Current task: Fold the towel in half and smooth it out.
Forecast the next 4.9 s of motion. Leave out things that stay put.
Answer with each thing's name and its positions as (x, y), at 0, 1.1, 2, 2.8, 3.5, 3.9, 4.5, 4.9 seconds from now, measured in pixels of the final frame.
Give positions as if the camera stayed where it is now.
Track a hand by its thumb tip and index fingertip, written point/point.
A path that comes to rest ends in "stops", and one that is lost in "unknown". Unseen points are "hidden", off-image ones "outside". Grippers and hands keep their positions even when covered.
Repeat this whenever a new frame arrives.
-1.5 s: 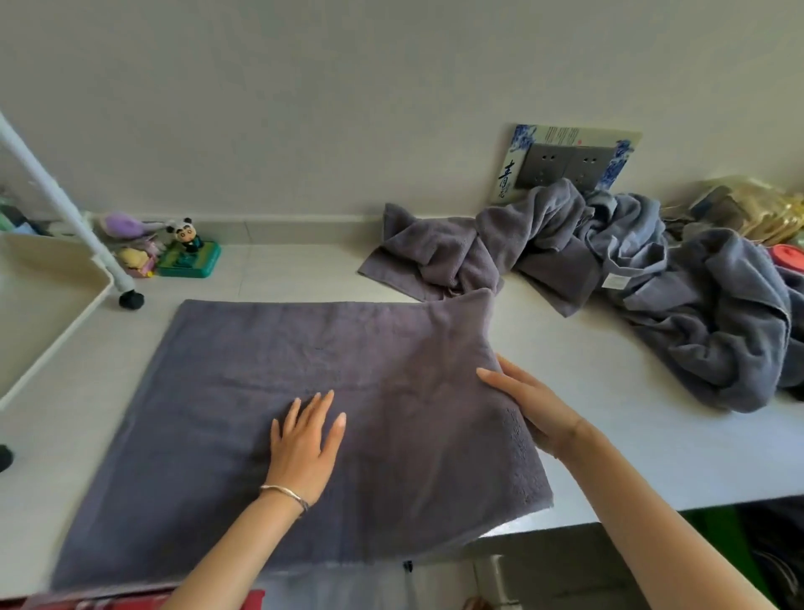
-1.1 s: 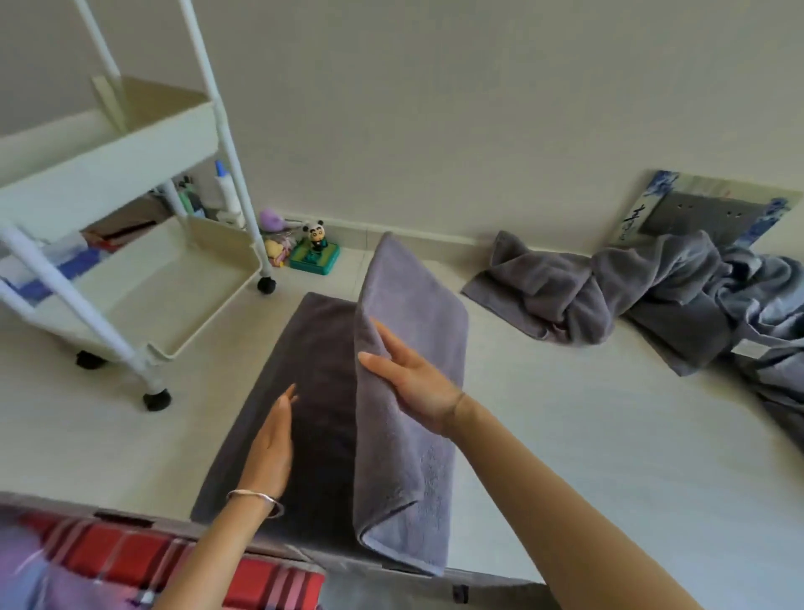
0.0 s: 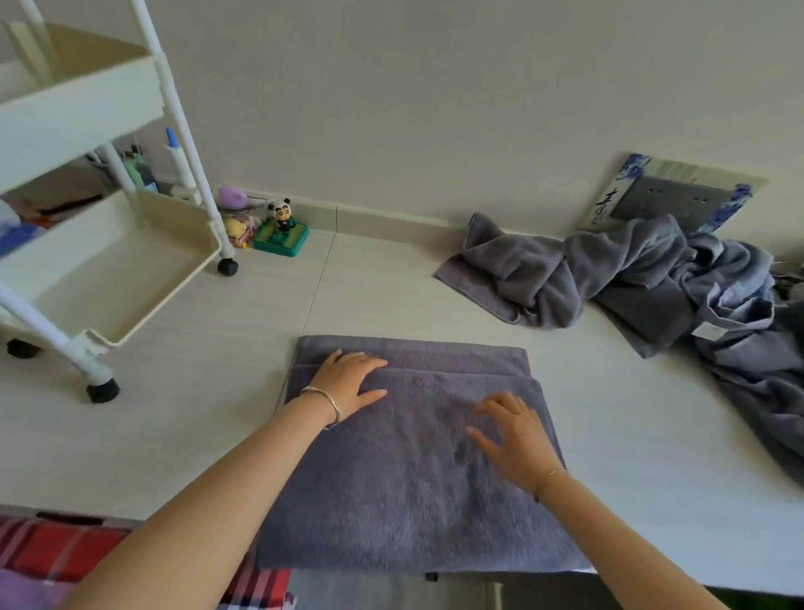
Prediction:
gray-purple towel: (417, 453) (418, 425) (426, 448) (423, 417) (424, 400) (428, 403) (425, 410) (423, 411)
left hand: (386, 386)/(386, 357) (320, 358)/(307, 360) (310, 385)/(313, 388) (326, 363)/(314, 372) (325, 393)/(299, 397) (313, 401)/(312, 382) (356, 424)/(340, 391) (401, 433)/(389, 395)
right hand: (469, 427)/(472, 417) (511, 358)/(513, 362) (527, 395)/(535, 408) (524, 370)/(535, 380) (530, 386)/(532, 408) (554, 433)/(550, 440) (503, 439)/(514, 412) (460, 456)/(467, 418)

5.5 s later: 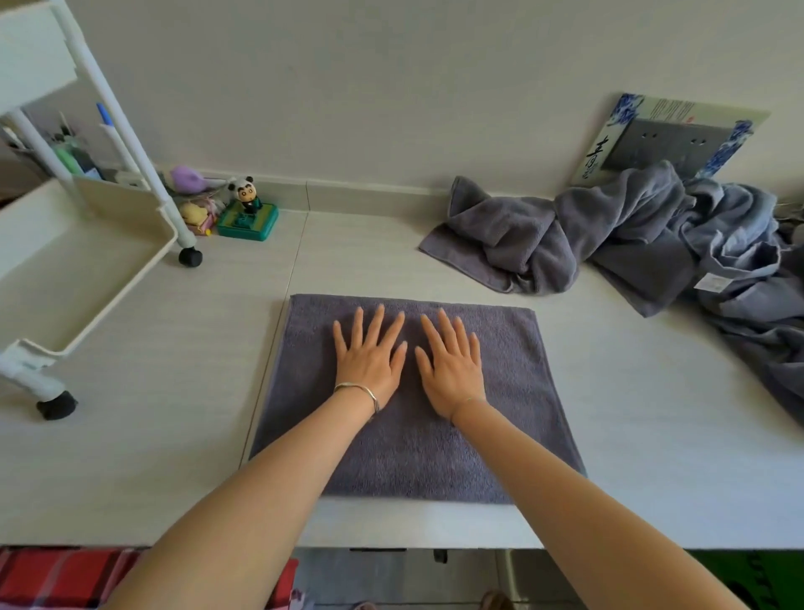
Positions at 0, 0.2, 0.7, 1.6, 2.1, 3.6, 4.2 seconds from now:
gray-purple towel: (415, 392) (412, 393) (419, 395) (467, 394) (400, 384) (384, 384) (390, 392)
left hand: (403, 341)/(397, 308) (401, 331)/(389, 295) (413, 351)/(399, 314) (399, 375)/(390, 353) (297, 364)/(332, 367) (355, 345)/(340, 316) (389, 318)/(388, 291)
right hand: (419, 345)/(426, 314) (438, 332)/(447, 303) (511, 346)/(540, 323) (578, 367)/(570, 355) (362, 359)/(365, 339) (411, 349)/(418, 320) (408, 319)/(424, 293)

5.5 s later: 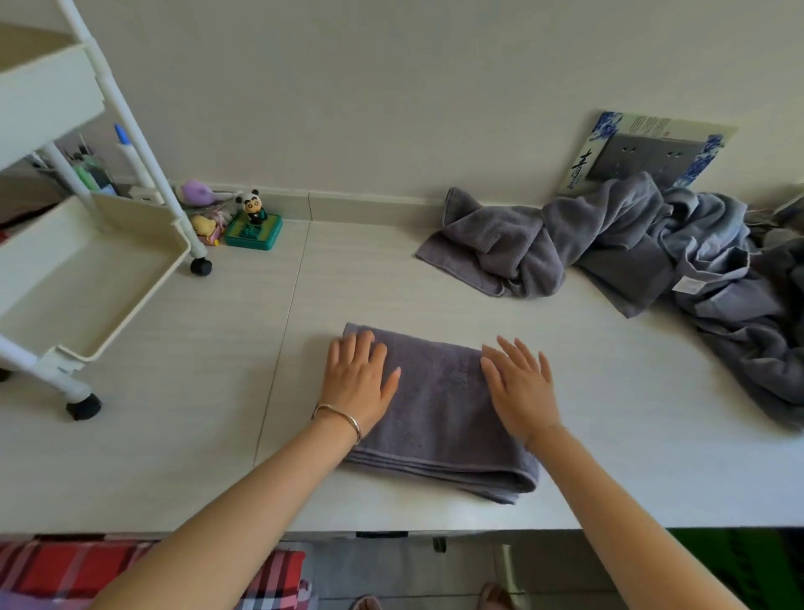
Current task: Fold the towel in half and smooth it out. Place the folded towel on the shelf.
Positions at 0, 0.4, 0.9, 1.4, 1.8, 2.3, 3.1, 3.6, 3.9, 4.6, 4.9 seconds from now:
gray-purple towel: (437, 413) (431, 410) (424, 426) (405, 299) (275, 89) outside outside outside outside outside outside
left hand: (394, 369)/(374, 366) (406, 372)/(395, 333) (369, 392)/(320, 385) (332, 257)/(324, 270) outside unknown
right hand: (487, 358)/(484, 340) (479, 396)/(497, 365) (487, 415)/(502, 430) (497, 288)/(484, 284) outside unknown

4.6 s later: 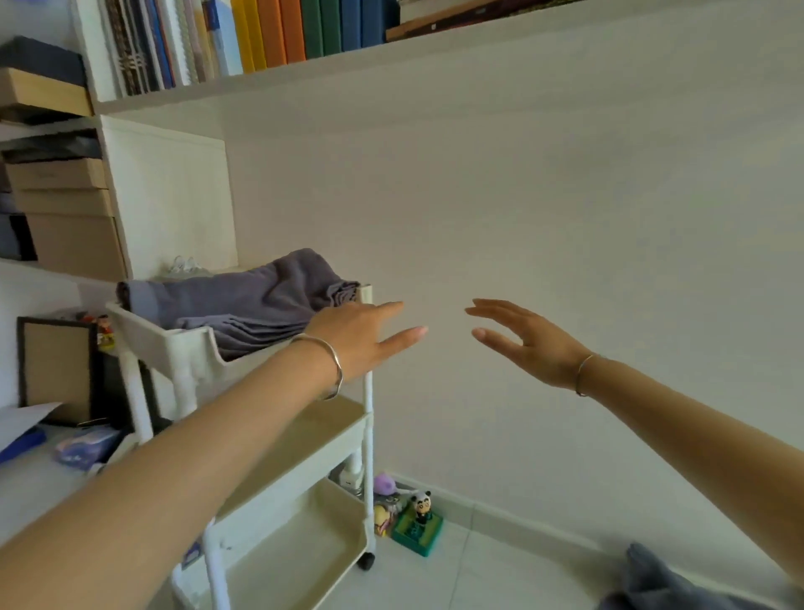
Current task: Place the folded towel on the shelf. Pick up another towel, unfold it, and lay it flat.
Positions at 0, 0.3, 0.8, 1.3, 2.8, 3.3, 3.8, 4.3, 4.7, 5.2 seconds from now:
gray-purple towel: (666, 586) (666, 586) (666, 586) (666, 586) outside outside outside outside outside outside
left hand: (422, 326)/(406, 298) (590, 449)/(566, 413) outside outside/(742, 578) (711, 513)/(702, 522) outside (683, 486)/(652, 528) outside/(770, 577) (726, 524)/(696, 552) (793, 588)/(761, 567)
right hand: (476, 330)/(462, 307) (642, 438)/(632, 413) outside outside outside outside outside outside outside outside

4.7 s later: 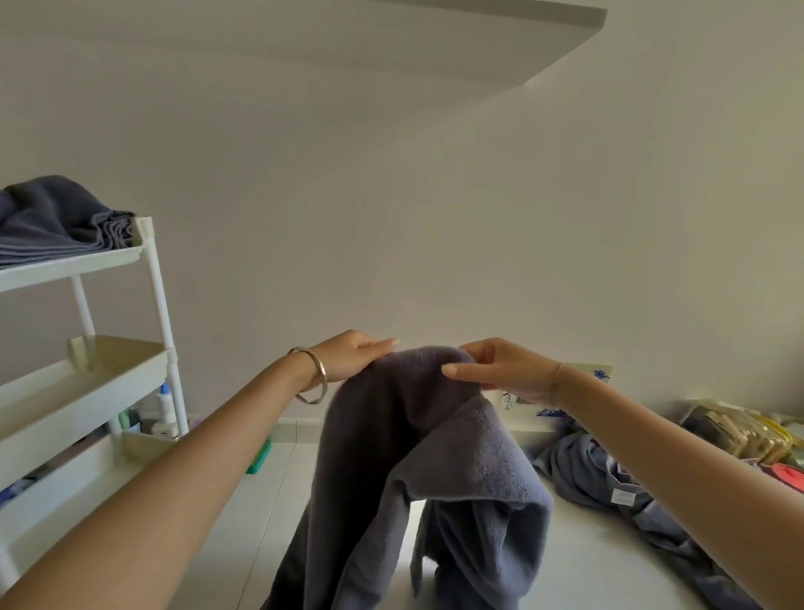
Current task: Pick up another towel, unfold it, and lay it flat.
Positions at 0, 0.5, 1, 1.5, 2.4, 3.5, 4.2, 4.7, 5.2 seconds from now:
gray-purple towel: (408, 478) (410, 498) (447, 495) outside outside (613, 572) (660, 600) outside outside
left hand: (402, 343)/(397, 371) (421, 361)/(415, 360) (398, 364)/(391, 372) (390, 487)/(373, 499) (539, 560)/(530, 541) (680, 431)/(674, 427) (732, 504)/(725, 488) (731, 507)/(722, 491) (738, 538)/(727, 517)
right hand: (443, 373)/(450, 385) (476, 455)/(498, 466) (532, 371)/(511, 393) (466, 504)/(467, 505) outside (754, 482)/(753, 500) (791, 512)/(781, 528) outside outside

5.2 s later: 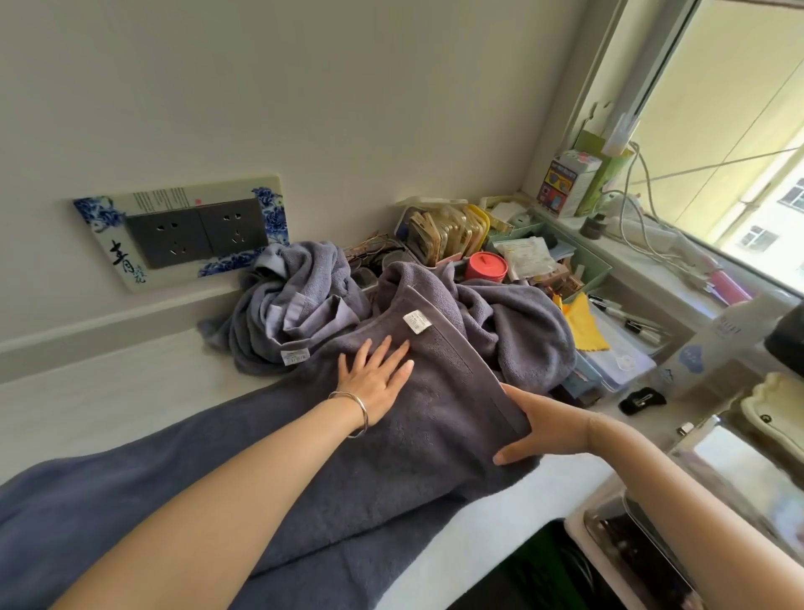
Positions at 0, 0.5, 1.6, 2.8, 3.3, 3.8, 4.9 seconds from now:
gray-purple towel: (327, 484) (299, 503) (173, 544) outside outside outside outside
left hand: (406, 365)/(406, 340) (383, 390)/(380, 354) outside outside unknown
right hand: (489, 458)/(467, 390) (512, 424)/(514, 385) outside outside unknown

